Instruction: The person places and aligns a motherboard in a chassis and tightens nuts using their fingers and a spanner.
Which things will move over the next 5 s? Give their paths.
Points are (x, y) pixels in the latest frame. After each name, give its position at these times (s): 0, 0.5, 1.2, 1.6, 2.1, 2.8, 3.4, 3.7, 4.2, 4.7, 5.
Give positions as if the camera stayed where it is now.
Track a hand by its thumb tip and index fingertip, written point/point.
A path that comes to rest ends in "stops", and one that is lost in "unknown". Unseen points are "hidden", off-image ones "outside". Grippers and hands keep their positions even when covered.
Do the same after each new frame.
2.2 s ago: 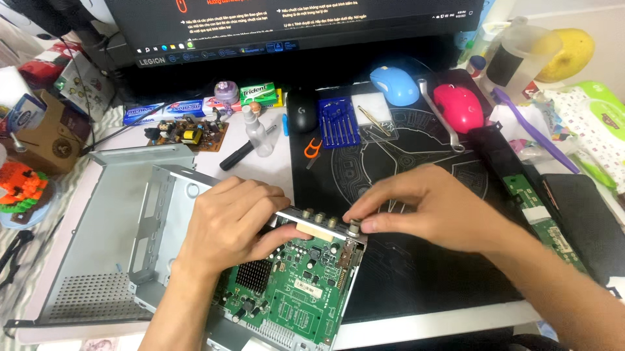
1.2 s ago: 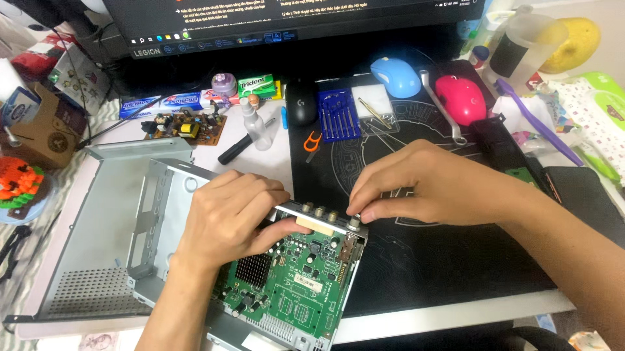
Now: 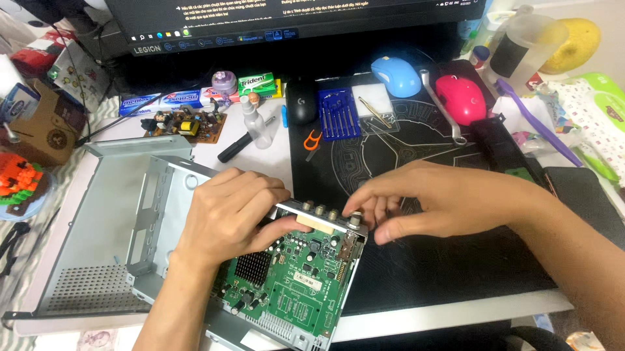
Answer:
right hand: (375, 238)/(343, 220) (362, 222)/(347, 216) (365, 221)/(348, 217) (363, 219)/(351, 221) (363, 222)/(349, 222) (362, 222)/(344, 223) (384, 258)/(356, 226) (386, 267)/(358, 222) (395, 275)/(362, 222) stops

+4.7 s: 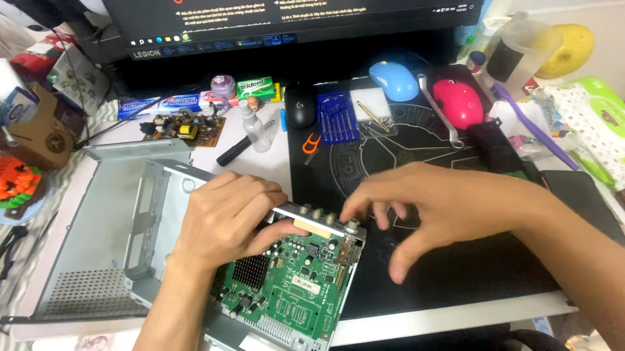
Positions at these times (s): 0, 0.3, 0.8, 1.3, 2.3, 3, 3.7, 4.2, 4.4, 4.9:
metal chassis with green motherboard: (244, 260) (243, 261) (243, 261) (245, 259) (252, 259) (238, 262) (225, 270) (223, 271) (226, 270) (209, 273)
small metal connector nut: (352, 228) (351, 229) (350, 229) (351, 229) (348, 230) (345, 245) (344, 254) (342, 256) (344, 256) (333, 263)
left hand: (305, 230)/(278, 206) (304, 231)/(278, 206) (304, 230)/(278, 207) (303, 230)/(276, 208) (307, 231)/(279, 205) (294, 242)/(270, 207) (290, 251)/(257, 213) (287, 252)/(258, 212) (290, 250)/(258, 212) (257, 262)/(240, 220)
right hand: (394, 280)/(357, 224) (397, 281)/(359, 225) (397, 287)/(347, 219) (402, 279)/(349, 216) (407, 232)/(371, 234) (376, 217)/(341, 224) (360, 244)/(354, 248) (369, 223)/(348, 245) (381, 222)/(363, 250) (370, 224)/(350, 230)

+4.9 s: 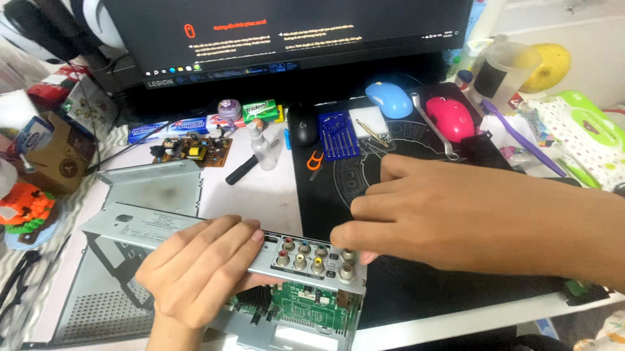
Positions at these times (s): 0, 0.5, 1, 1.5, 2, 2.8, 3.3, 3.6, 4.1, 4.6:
metal chassis with green motherboard: (232, 289) (220, 271) (243, 252) (245, 244) (245, 239) (244, 243) (239, 244) (238, 237) stops
silver ring spanner: (434, 127) (434, 127) (434, 127) (434, 127) (434, 127) (434, 127) (434, 127) (425, 113) (443, 124) (469, 205)
small metal connector nut: (346, 275) (355, 234) (364, 192) (364, 183) stops
left hand: (277, 276)/(258, 237) (253, 233)/(262, 221) (318, 213)/(289, 196) (318, 209)/(284, 199) (314, 209)/(286, 192) (316, 205)/(288, 193) (316, 204)/(286, 195) (317, 202)/(287, 194) (317, 201)/(287, 189) (315, 201)/(287, 188)
right hand: (377, 237)/(358, 243) (400, 183)/(373, 204) (403, 154)/(392, 173) (399, 141)/(384, 164) (405, 135)/(387, 160) (402, 139)/(381, 160) (429, 133)/(448, 130) (440, 135)/(438, 126) (452, 148)/(457, 136) (522, 217)/(472, 199)

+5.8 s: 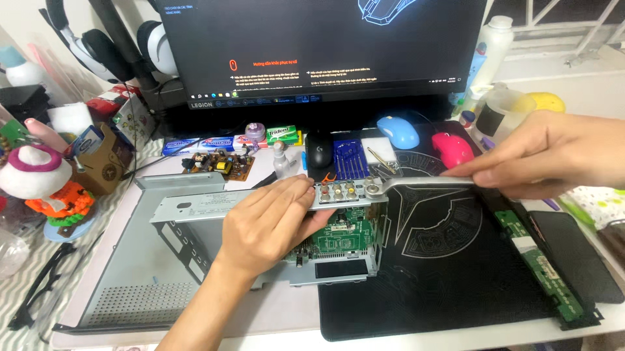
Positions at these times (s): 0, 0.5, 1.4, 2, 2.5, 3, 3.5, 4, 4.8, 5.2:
silver ring spanner: (449, 181) (429, 254) (453, 200) (451, 177) (451, 237) (437, 237) (467, 137) (433, 171) (405, 200) (430, 168)
right hand: (483, 184)/(444, 190) (428, 267)/(383, 266) (460, 209)/(456, 222) (470, 178)/(448, 191) (434, 235)/(380, 189) (413, 224)/(386, 258) (473, 150)/(459, 169) (439, 174)/(417, 180) (464, 221)/(441, 204) (438, 171)/(473, 191)

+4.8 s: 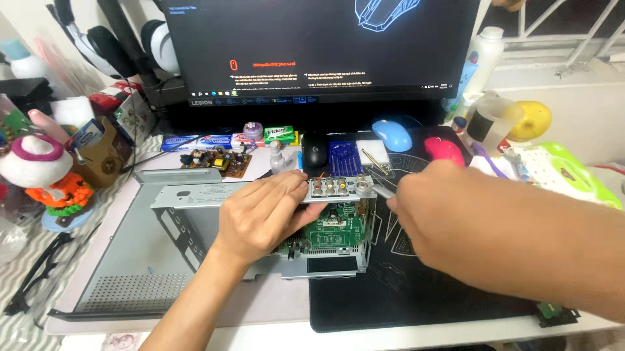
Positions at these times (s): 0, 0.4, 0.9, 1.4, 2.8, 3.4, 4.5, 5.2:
silver ring spanner: (395, 198) (419, 167) (412, 173) (408, 177) (415, 186) (417, 178) (410, 163) (386, 164)
right hand: (450, 218)/(429, 202) (425, 170)/(458, 189) (418, 177)/(412, 191) (410, 187)/(466, 201) (420, 194)/(455, 216) (423, 180)/(438, 201) (412, 159)/(424, 199) (383, 162)/(416, 170)

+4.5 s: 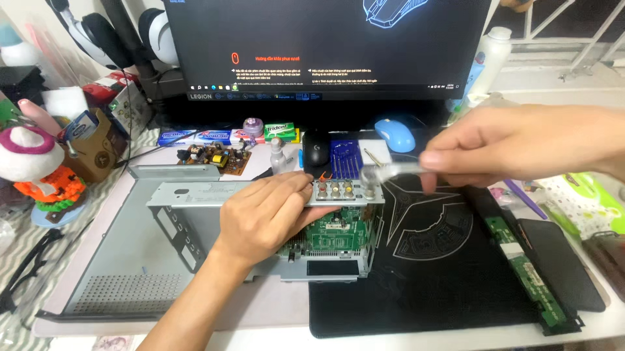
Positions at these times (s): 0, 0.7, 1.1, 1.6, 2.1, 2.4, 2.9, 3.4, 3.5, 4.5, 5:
metal chassis with green motherboard: (266, 228) (267, 226) (265, 228) (264, 232) (261, 226) (264, 224) (266, 226) (266, 225) (265, 223) (263, 231) (258, 241)
silver ring spanner: (422, 167) (395, 166) (409, 176) (394, 182) (398, 161) (384, 167) (388, 190) (408, 157) (396, 159) (391, 181) (408, 174)
right hand: (424, 162)/(435, 204) (392, 164)/(426, 173) (404, 171)/(425, 205) (419, 193)/(439, 221) (395, 160)/(442, 172) (385, 165)/(392, 178) (412, 211)/(441, 224) (404, 154)/(459, 173) (396, 155)/(417, 184) (390, 187)/(455, 222) (412, 183)/(422, 183)

